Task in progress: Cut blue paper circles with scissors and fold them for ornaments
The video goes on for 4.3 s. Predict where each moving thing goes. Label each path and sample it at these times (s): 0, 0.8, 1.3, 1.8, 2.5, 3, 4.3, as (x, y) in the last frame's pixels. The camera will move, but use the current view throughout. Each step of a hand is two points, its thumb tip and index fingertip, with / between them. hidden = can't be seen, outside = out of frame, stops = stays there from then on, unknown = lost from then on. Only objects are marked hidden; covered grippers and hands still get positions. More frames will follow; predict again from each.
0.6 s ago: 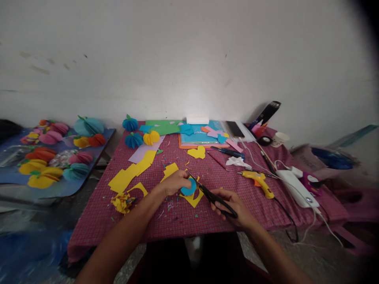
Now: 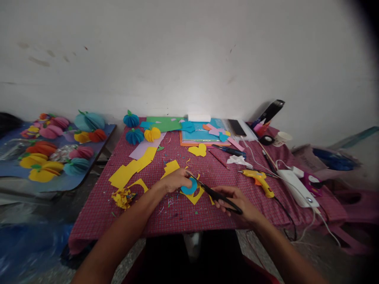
black-handled scissors: (214, 194) (216, 194) (216, 194) (218, 195) (225, 193) (223, 192) (228, 193)
blue paper circle: (190, 186) (190, 187) (190, 188) (190, 190) (190, 188) (191, 177) (184, 161)
left hand: (191, 187)/(194, 185) (191, 189)/(193, 185) (191, 190)/(194, 186) (191, 191)/(192, 189) (191, 190)/(192, 188) (192, 178)/(191, 177) (186, 160)/(185, 161)
right hand: (217, 201)/(212, 194) (222, 201)/(212, 193) (221, 201)/(212, 193) (224, 201)/(213, 194) (229, 200)/(220, 191) (230, 203)/(222, 190) (200, 157)/(202, 163)

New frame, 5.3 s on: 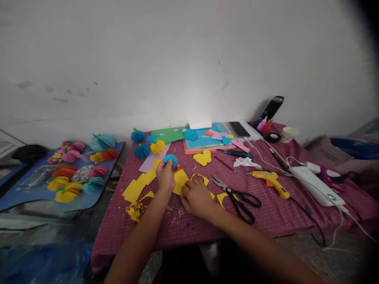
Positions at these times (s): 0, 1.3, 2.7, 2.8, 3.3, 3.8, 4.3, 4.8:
blue paper circle: (171, 161) (189, 168) (197, 171) stops
yellow paper square: (181, 181) (191, 161) (198, 166) stops
left hand: (173, 159)/(171, 160) (190, 165)/(190, 166) (197, 169)/(196, 171) stops

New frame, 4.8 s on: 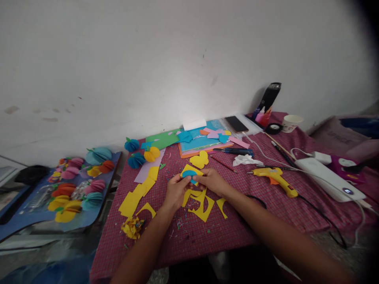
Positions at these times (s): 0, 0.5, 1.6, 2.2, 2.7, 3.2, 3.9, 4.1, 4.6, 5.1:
black-handled scissors: (248, 201) (248, 201) (248, 201) (248, 201) (248, 201) (237, 204) (216, 213) (209, 216) (190, 229) (198, 236)
blue paper circle: (189, 177) (190, 176) (190, 176) (189, 176) (189, 176) (184, 174) (180, 171) (179, 171) (179, 171) (176, 170)
yellow paper square: (191, 174) (192, 173) (192, 173) (191, 173) (189, 172) (185, 170) (180, 167) (179, 167) (179, 168) (176, 166)
left hand: (190, 177)/(189, 176) (190, 177)/(189, 176) (191, 177)/(190, 176) (191, 179)/(190, 177) (189, 178)/(188, 177) (185, 176)/(183, 177) (180, 174)/(179, 175) (180, 174)/(179, 174) (181, 174)/(179, 176) (178, 173)/(175, 174)
right hand: (193, 178)/(195, 183) (193, 178)/(195, 182) (193, 178)/(195, 182) (193, 178)/(197, 183) (198, 174)/(199, 179) (247, 213)/(243, 204) unknown

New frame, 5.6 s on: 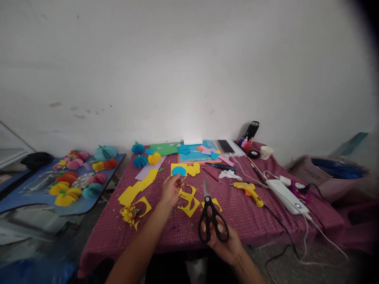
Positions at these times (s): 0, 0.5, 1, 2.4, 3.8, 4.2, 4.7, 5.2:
black-handled scissors: (210, 211) (210, 207) (202, 211) (200, 207) stops
blue paper circle: (179, 172) (185, 179) (183, 182) (182, 185) stops
yellow paper square: (179, 169) (184, 176) (181, 179) (180, 184) stops
left hand: (180, 175)/(178, 177) (187, 182)/(185, 185) (184, 186)/(183, 188) (185, 189)/(185, 192) stops
right hand: (217, 225)/(210, 213) (207, 220)/(204, 210) (199, 218)/(193, 211) (195, 214)/(190, 206) (195, 215)/(191, 206) stops

